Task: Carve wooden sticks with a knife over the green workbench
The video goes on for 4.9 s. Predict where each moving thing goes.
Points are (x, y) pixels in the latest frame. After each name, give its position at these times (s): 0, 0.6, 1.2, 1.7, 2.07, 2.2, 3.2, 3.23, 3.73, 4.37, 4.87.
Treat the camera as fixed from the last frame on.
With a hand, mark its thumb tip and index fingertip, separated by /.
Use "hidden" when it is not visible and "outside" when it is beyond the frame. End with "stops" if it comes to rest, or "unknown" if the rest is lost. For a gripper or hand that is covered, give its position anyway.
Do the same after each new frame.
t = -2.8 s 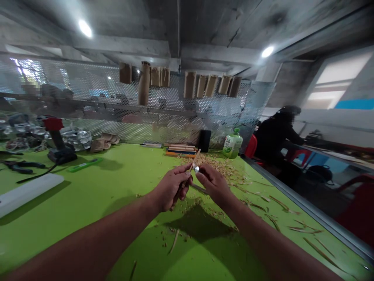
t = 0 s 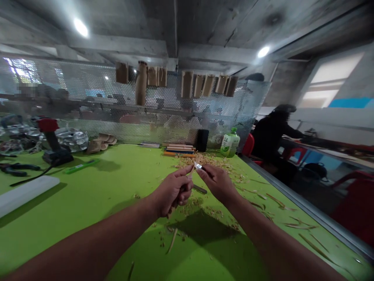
orange and black utility knife: (201, 168) (198, 171) (214, 160) (200, 169) (220, 157) (220, 157) (218, 159) (218, 159) (199, 171) (213, 164) (217, 173)
left hand: (192, 180)/(194, 165) (190, 176)/(193, 165) (192, 179)/(193, 164) (192, 179)/(194, 164) (196, 183)/(199, 167) (193, 180)/(194, 165) (193, 180)/(193, 165) (192, 179)/(192, 165) (192, 177)/(195, 166) (191, 177)/(193, 165) (195, 183)/(200, 174)
right hand: (199, 169)/(204, 177) (195, 173)/(203, 182) (208, 161)/(214, 172) (197, 172)/(204, 180) (216, 156)/(220, 168) (215, 157)/(219, 169) unknown

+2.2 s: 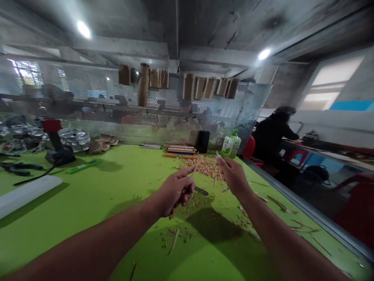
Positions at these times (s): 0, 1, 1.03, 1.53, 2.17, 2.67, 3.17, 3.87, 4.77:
thin wooden stick: (192, 174) (191, 175) (191, 174) (191, 175) (191, 173) (199, 175) (193, 168) (191, 173) (190, 177)
orange and black utility knife: (221, 158) (219, 160) (219, 160) (200, 172) (214, 165) (218, 174) (218, 165) (205, 168) (224, 161)
left hand: (194, 181)/(195, 166) (194, 181)/(194, 167) (193, 180)/(194, 166) (193, 178)/(196, 168) (192, 178)/(195, 166) (197, 184)/(201, 175) (193, 178)/(194, 179) (191, 179)/(194, 179) (193, 179)/(194, 183)

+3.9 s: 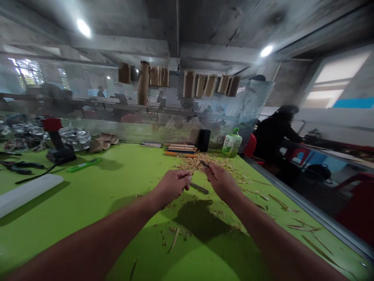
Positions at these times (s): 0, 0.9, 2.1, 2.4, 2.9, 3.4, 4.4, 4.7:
orange and black utility knife: (206, 166) (225, 159) (206, 166) (216, 160) (222, 161) (198, 171) (196, 173) (216, 160)
right hand: (204, 168)/(207, 174) (219, 158)/(221, 166) (203, 168)/(206, 174) (212, 162)/(214, 168) (217, 160)/(219, 167) (196, 175)/(199, 180) (194, 176)/(198, 183) (213, 162)/(216, 170)

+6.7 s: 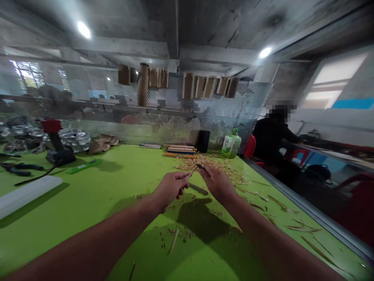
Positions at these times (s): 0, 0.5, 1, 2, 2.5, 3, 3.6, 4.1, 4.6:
thin wooden stick: (189, 175) (187, 173) (188, 177) (190, 165) (185, 169) (180, 160) (188, 158) (189, 159) (192, 159)
orange and black utility knife: (202, 168) (196, 172) (224, 170) (215, 177) (205, 183) (217, 176) (204, 171) (201, 171) (197, 173)
left hand: (189, 179)/(194, 177) (189, 178)/(193, 175) (189, 180)/(193, 176) (179, 167)/(185, 161) (187, 166)/(189, 166) (182, 164)/(186, 159) (188, 170)/(191, 164) (191, 172)/(192, 172) (193, 173)/(196, 172)
right hand: (200, 170)/(203, 176) (195, 176)/(199, 182) (216, 158)/(216, 163) (200, 170)/(207, 176) (191, 175)/(197, 182) (209, 161)/(212, 166) (200, 171)/(202, 179) (197, 173)/(196, 172) (193, 176)/(194, 175)

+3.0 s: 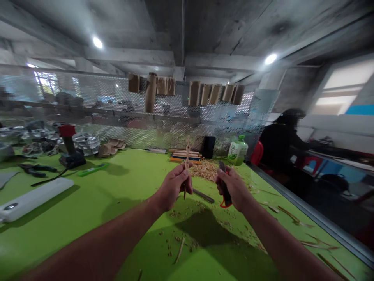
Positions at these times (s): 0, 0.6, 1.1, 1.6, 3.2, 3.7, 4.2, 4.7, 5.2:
thin wooden stick: (187, 166) (195, 165) (197, 166) (199, 166) hidden (202, 167) (202, 168) (201, 168) (198, 168)
orange and black utility knife: (224, 183) (211, 179) (208, 178) (204, 180) (205, 181) (205, 181) (206, 182) (205, 181) (219, 172)
left hand: (189, 170)/(193, 166) (196, 177)/(198, 171) (199, 179)/(199, 179) (200, 181)/(203, 179) unknown
right hand: (216, 168)/(219, 174) (207, 178)/(209, 186) (204, 180)/(202, 179) (200, 183)/(201, 182) (200, 184)/(199, 184) (201, 184)/(202, 185) (202, 184)/(203, 186) (201, 184)/(202, 186) (213, 173)/(217, 184)

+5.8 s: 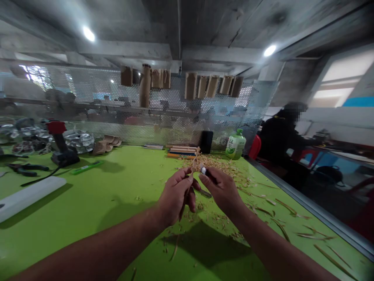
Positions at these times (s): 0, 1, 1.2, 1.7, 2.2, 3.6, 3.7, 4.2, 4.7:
thin wooden stick: (192, 168) (191, 168) (192, 169) (196, 170) (197, 172) (195, 177) stops
left hand: (195, 177)/(198, 173) (195, 173)/(199, 172) (194, 175)/(199, 178) (198, 179)/(194, 190) (198, 181)/(194, 191) (197, 183)/(192, 194) (197, 182)/(193, 194) (198, 182)/(197, 189) (197, 182)/(196, 190)
right hand: (200, 175)/(202, 180) (210, 171)/(203, 167) (209, 171)/(207, 178) (206, 172)/(209, 183) (204, 173)/(206, 182) (200, 175)/(203, 183) (202, 172)/(205, 180) stops

